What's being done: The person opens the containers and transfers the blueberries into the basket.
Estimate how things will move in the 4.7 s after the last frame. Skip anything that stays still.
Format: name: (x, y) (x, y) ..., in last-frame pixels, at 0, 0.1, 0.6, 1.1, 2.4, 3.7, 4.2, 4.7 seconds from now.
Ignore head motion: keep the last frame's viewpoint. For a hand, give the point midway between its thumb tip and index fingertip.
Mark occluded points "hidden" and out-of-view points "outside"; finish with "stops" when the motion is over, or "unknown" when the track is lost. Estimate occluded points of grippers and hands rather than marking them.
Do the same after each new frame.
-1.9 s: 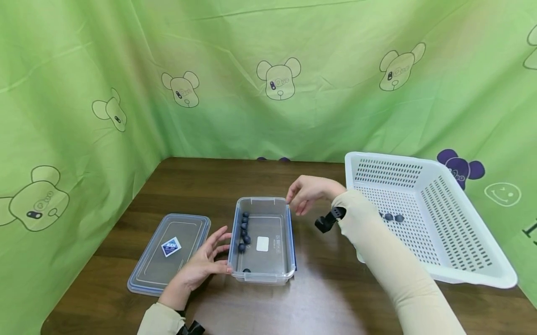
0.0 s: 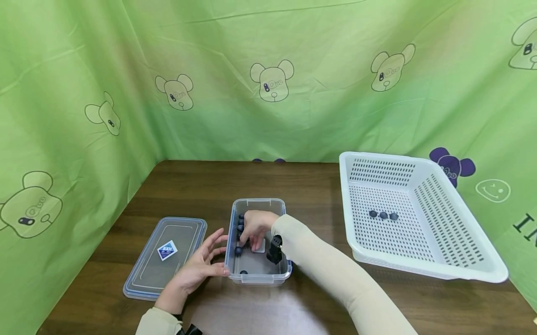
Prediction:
blueberry: (243, 243) (243, 243) (255, 227) (287, 205) (367, 204) (375, 225) stops
right hand: (258, 243) (259, 242) (269, 226) (301, 205) (381, 207) (388, 222) (374, 201) (336, 188)

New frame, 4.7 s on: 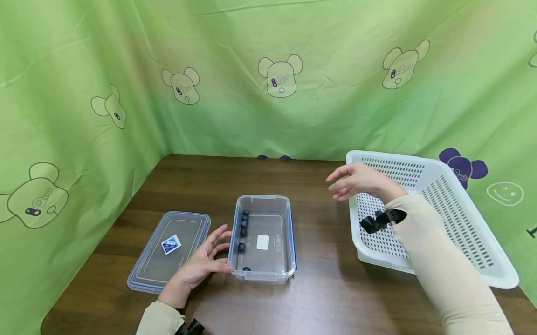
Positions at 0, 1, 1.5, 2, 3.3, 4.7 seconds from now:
blueberry: (242, 248) (242, 248) (242, 248) (243, 250) (294, 212) (395, 221)
right hand: (344, 187) (265, 229) (257, 248) (257, 249) (310, 217) (408, 225)

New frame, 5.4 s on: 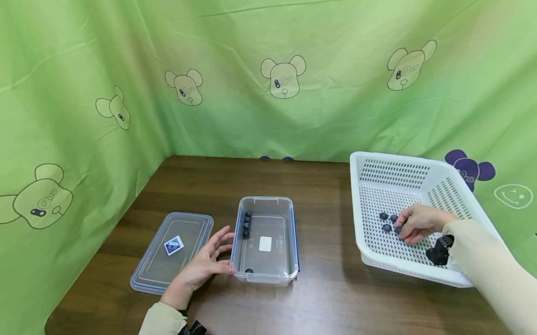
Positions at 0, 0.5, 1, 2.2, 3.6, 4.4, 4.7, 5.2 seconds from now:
blueberry: (246, 234) (246, 234) (246, 234) (246, 234) (246, 237) (274, 218) (304, 208) (355, 202)
right hand: (413, 234) (411, 214) (382, 193) (274, 219) (260, 238) (290, 218) (320, 209) (370, 204)

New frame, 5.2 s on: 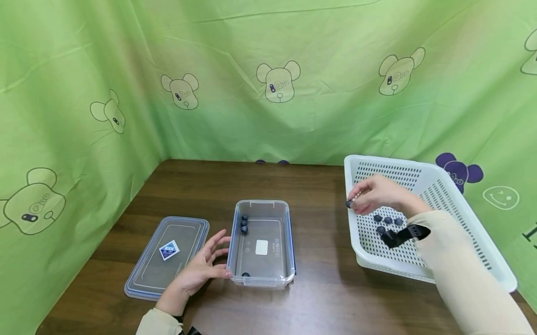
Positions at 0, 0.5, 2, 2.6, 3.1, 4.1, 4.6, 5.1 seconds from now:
blueberry: (350, 204) (379, 210) (404, 233) stops
right hand: (364, 205) (395, 212) (418, 233) (408, 219) (383, 195) (288, 206) (264, 224) (258, 233)

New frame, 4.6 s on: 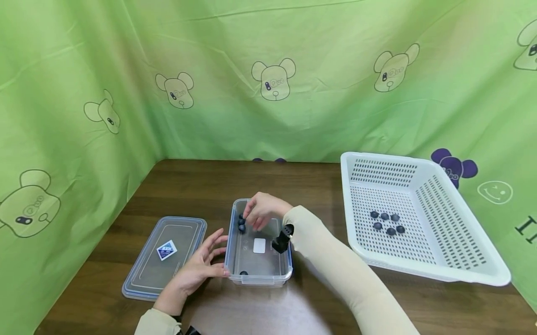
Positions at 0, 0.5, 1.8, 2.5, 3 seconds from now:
blueberry: (242, 228) (241, 230) (264, 205) (308, 184) (348, 173)
right hand: (261, 222) (255, 231) (279, 206) (322, 184) (359, 174)

